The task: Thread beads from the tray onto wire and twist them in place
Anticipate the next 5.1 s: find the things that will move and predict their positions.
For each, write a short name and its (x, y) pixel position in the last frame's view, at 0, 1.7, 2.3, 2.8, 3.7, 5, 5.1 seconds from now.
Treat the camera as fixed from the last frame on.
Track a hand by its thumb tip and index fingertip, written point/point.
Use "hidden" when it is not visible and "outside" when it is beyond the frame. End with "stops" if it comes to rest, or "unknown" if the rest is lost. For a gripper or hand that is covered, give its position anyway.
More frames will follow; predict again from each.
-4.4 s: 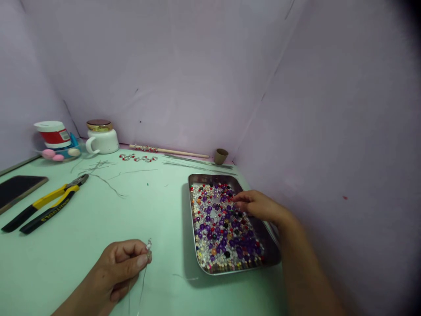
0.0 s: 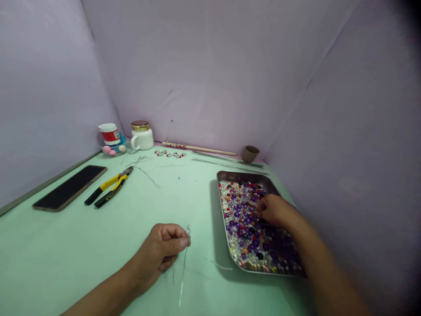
thin beaded wire: (188, 235) (187, 234) (190, 236) (189, 232) (206, 222) (209, 221) (209, 220)
left hand: (190, 240)/(185, 246) (190, 240)/(186, 245) (193, 239)/(188, 252) (193, 233)/(187, 248) (201, 223)/(202, 227) stops

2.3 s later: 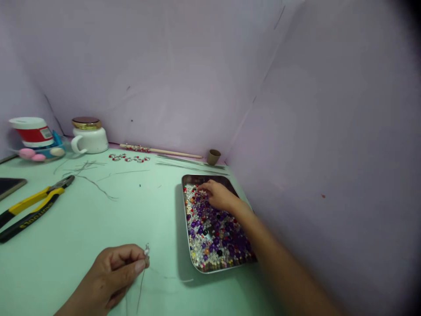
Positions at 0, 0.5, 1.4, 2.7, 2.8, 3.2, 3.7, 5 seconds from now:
thin beaded wire: (147, 254) (146, 249) (167, 232) (169, 231) (169, 230) stops
left hand: (150, 257)/(144, 273) (149, 250)/(143, 268) (160, 235)/(163, 238) (164, 235)/(165, 236) (164, 235)/(165, 237) (164, 235)/(165, 236) (165, 234)/(166, 236) (169, 230)/(168, 234)
right hand: (213, 198)/(197, 190) (227, 193)/(211, 193) (207, 194)/(197, 196) (210, 191)/(199, 189) (211, 189)/(202, 189) (204, 189)/(203, 190) (203, 192)/(204, 195) (205, 187)/(205, 189)

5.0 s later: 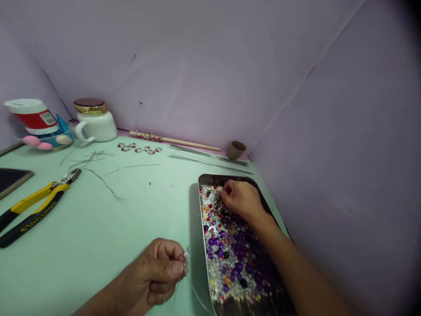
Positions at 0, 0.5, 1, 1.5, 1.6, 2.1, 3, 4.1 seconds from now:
thin beaded wire: (185, 258) (187, 260) (116, 285) (56, 296) (42, 296) (21, 293) (34, 282) (33, 296)
small red bead: hidden (226, 180) outside outside outside outside outside outside
left hand: (184, 267)/(182, 266) (187, 272)/(182, 273) (124, 288)/(112, 295) (56, 304)/(61, 299) (43, 303)/(51, 296) (20, 301)/(35, 286) (31, 297)/(39, 284) outside
right hand: (226, 191)/(226, 193) (231, 184)/(225, 181) outside outside outside outside outside outside

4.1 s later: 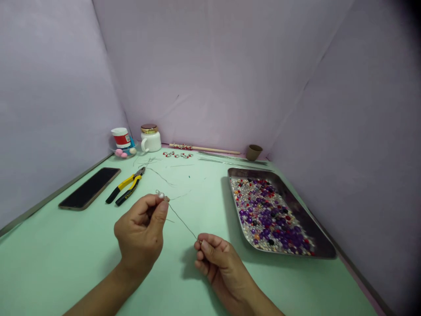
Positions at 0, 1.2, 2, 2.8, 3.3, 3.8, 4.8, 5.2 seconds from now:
thin beaded wire: (165, 198) (178, 213) (204, 237) (208, 234) (205, 230) (202, 229) (213, 252) (213, 256)
small red bead: (200, 241) (192, 229) (205, 241) (209, 238) (206, 236) hidden hidden hidden
left hand: (166, 204)/(165, 201) (180, 211)/(174, 216) (206, 236)/(197, 243) (212, 239)/(209, 244) (211, 234)/(207, 238) (208, 229)/(204, 240) (219, 258)/(209, 266) (210, 262)/(210, 273)
right hand: (201, 242)/(199, 239) (222, 236)/(207, 232) (210, 244)/(204, 244) (216, 244)/(212, 249) (212, 252)/(206, 255) (210, 268)/(202, 271) (211, 253)/(215, 246) (211, 255)/(215, 251)

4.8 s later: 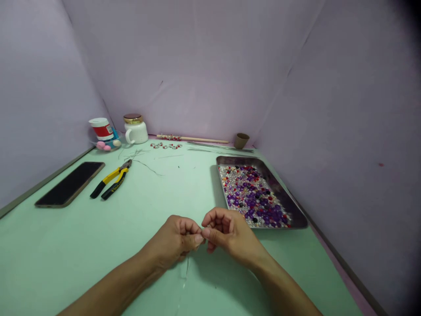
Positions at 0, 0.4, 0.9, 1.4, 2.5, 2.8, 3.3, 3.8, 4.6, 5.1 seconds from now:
thin beaded wire: (201, 233) (201, 237) (202, 226) (201, 226) (206, 220) (204, 221) (200, 225) (199, 222) stops
left hand: (207, 237)/(198, 245) (199, 242)/(199, 251) (199, 228)/(200, 237) (200, 229)/(199, 239) (205, 238)/(208, 251) (199, 232)/(200, 240) (201, 236)/(201, 237) (201, 227)/(201, 234) (198, 225)/(190, 228) (201, 228)/(193, 232)
right hand: (199, 233)/(203, 228) (200, 236)/(203, 232) (205, 219)/(203, 215) (198, 225)/(204, 227) (202, 218)/(206, 219) (201, 218)/(206, 219) (197, 225)/(201, 227) (198, 219)/(199, 220) (196, 229)/(200, 218) (195, 229)/(200, 223)

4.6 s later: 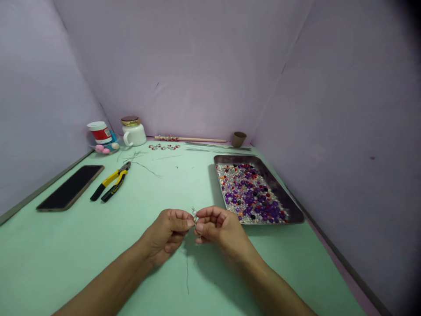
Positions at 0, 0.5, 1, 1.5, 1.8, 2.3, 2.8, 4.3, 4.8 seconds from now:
thin beaded wire: (195, 219) (198, 220) (193, 219) (195, 220) (197, 222) (200, 232) (199, 231) (203, 233) (198, 223)
left hand: (196, 223)/(188, 227) (199, 226)/(191, 230) (191, 225)/(185, 225) (193, 226)/(184, 227) (193, 230)/(189, 230) (202, 236)/(195, 241) (198, 231)/(190, 235) (195, 240)/(197, 250) (198, 225)/(193, 232)
right hand: (193, 227)/(198, 217) (194, 227)/(198, 221) (190, 232)/(192, 218) (196, 221)/(196, 216) (198, 217)/(196, 212) (195, 225)/(201, 222) (193, 228)/(201, 220) (197, 224)/(205, 220) (204, 223)/(196, 218)

